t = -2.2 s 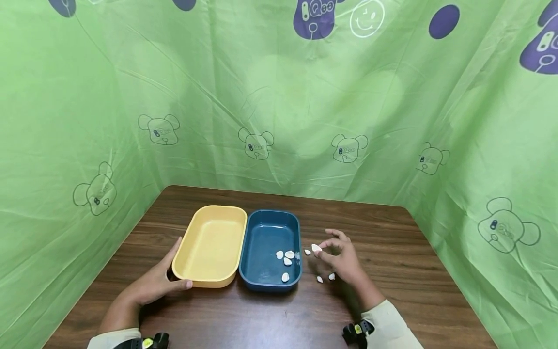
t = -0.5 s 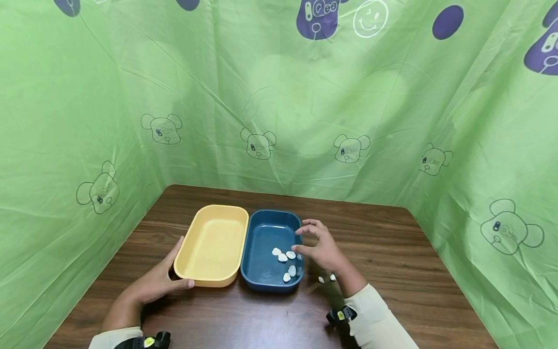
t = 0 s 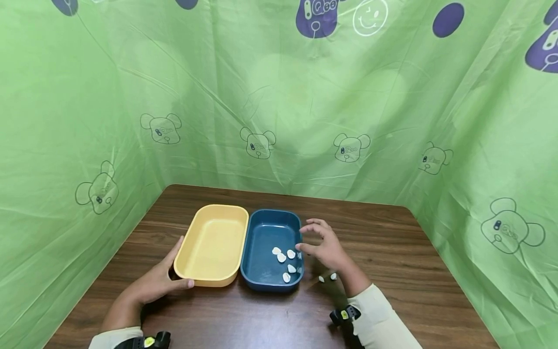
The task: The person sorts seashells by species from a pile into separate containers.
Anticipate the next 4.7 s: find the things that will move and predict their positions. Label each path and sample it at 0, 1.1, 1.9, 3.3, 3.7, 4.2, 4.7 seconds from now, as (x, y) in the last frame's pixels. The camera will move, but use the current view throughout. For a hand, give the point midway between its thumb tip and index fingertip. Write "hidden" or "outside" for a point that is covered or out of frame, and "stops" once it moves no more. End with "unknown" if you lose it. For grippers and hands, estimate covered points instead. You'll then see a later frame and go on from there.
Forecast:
small white seashell: (309, 252) (309, 252) (309, 252) (309, 250) (312, 242) (310, 236) (306, 234)
right hand: (297, 241) (309, 245) (308, 252) (308, 254) (311, 247) (309, 240) (304, 238)

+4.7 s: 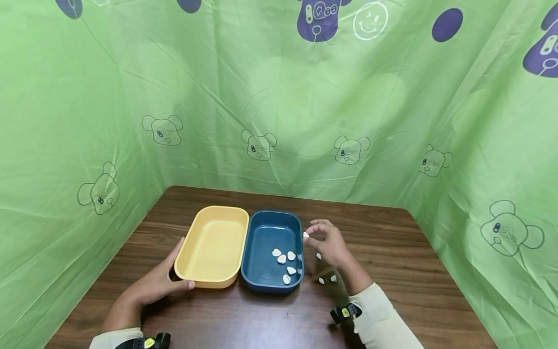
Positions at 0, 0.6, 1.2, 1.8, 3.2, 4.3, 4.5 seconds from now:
small white seashell: (306, 236) (298, 236) (280, 266) stops
right hand: (304, 240) (296, 240) (296, 241) (301, 241) (316, 250) (317, 258) (316, 259)

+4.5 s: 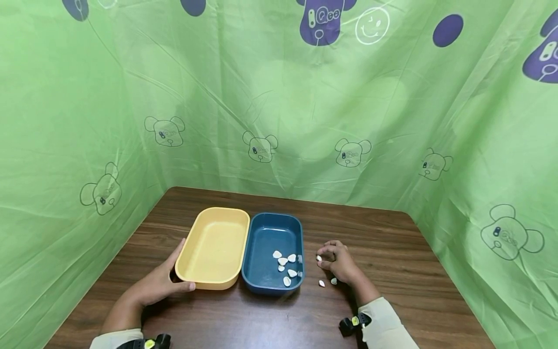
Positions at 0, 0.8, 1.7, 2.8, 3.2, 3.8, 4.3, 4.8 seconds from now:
small white seashell: (319, 258) (319, 256) (318, 240) (288, 234) (269, 237) (242, 242) (233, 263) (233, 263)
right hand: (317, 261) (317, 260) (316, 243) (285, 237) (265, 241) (236, 246) (234, 243) (255, 241)

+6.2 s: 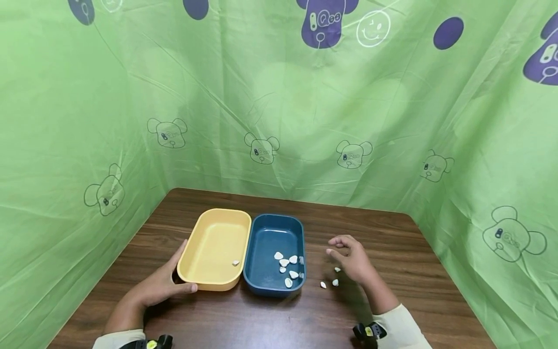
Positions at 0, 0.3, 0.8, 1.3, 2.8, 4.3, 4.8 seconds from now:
tiny white seashell: (337, 269) (337, 269) (337, 269) (337, 269) (339, 266) (309, 231) (284, 230)
right hand: (328, 250) (334, 254) (338, 258) (344, 263) (338, 270) (308, 235) (282, 234)

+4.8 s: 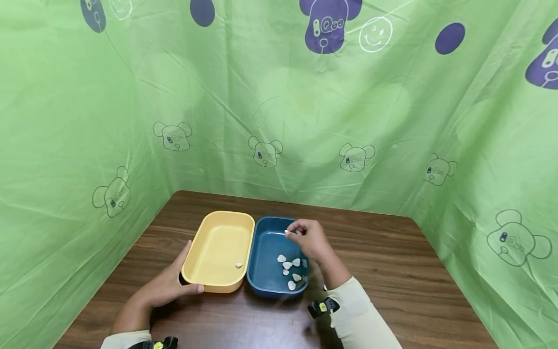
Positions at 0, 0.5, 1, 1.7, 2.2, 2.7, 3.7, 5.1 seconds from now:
tiny white seashell: (287, 232) (256, 241) (243, 241) (234, 257) stops
right hand: (285, 236) (254, 244) (241, 243) (260, 244) (284, 243) (305, 248) (330, 274) (338, 291)

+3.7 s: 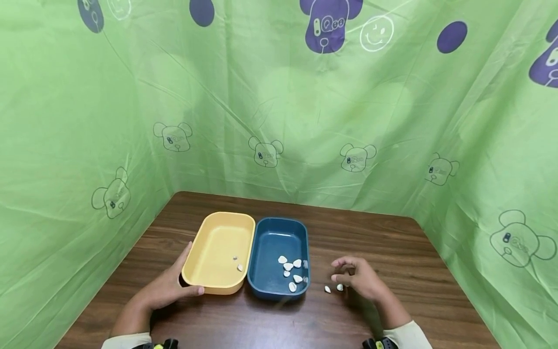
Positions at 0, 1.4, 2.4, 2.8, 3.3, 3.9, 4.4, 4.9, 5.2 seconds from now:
small rounded white seashell: (340, 287) (339, 287) (336, 262) (330, 248) (310, 238) (275, 238) (247, 245) (235, 272) (235, 272)
right hand: (331, 275) (339, 292) (336, 267) (329, 252) (310, 242) (273, 242) (244, 249) (234, 253) (241, 249)

